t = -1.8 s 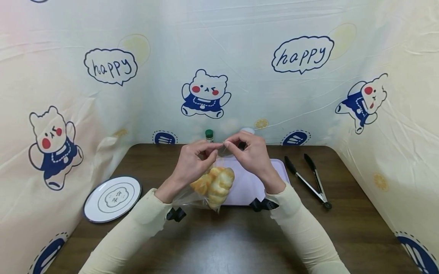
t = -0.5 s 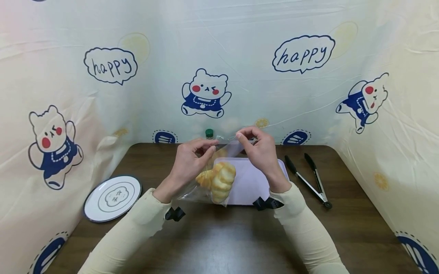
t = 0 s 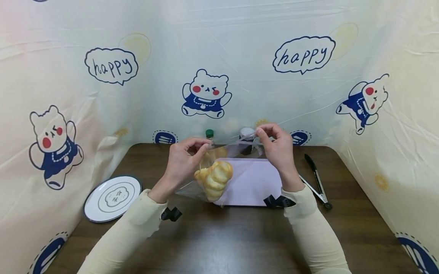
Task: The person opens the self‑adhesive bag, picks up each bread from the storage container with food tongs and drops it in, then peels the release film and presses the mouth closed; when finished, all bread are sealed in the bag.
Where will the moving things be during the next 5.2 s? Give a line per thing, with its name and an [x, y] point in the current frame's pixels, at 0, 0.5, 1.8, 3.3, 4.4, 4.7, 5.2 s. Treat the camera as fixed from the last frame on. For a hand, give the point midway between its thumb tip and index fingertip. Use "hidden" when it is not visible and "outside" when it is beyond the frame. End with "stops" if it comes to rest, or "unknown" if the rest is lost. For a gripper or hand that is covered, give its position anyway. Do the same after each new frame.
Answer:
clear plastic bag of bread: [210, 175] [206, 172] [197, 165] [181, 169] [185, 172] [190, 171] [198, 172]
thin clear release film strip: [248, 140] [257, 137] [276, 144] [312, 183] stops
left hand: [204, 145] [193, 141] [175, 134] [169, 136] [175, 137] [179, 136] [188, 138]
right hand: [251, 130] [274, 130] [304, 136] [307, 169] [299, 151] [269, 154] [232, 157]

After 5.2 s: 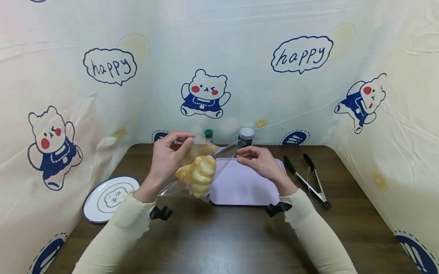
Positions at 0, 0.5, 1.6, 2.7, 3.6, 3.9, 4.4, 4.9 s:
clear plastic bag of bread: [198, 172] [199, 173] [216, 166] [219, 172] [220, 172] [219, 172] [221, 171] [228, 172]
left hand: [187, 138] [189, 141] [187, 142] [182, 144] [182, 150] [183, 150] [183, 150] [191, 155]
right hand: [231, 157] [227, 155] [242, 145] [248, 146] [250, 152] [249, 152] [249, 149] [244, 145]

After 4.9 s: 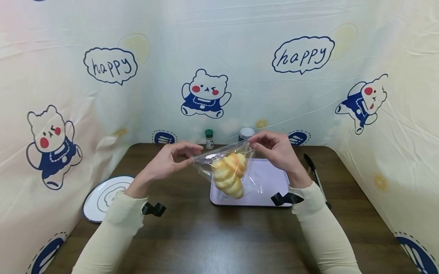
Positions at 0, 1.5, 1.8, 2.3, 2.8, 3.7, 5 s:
clear plastic bag of bread: [228, 172] [234, 178] [237, 176] [245, 174] [233, 171] [193, 186] [179, 184]
left hand: [192, 155] [215, 164] [210, 165] [202, 168] [191, 157] [169, 156] [168, 160]
right hand: [245, 145] [239, 150] [243, 148] [249, 145] [249, 144] [222, 163] [231, 166]

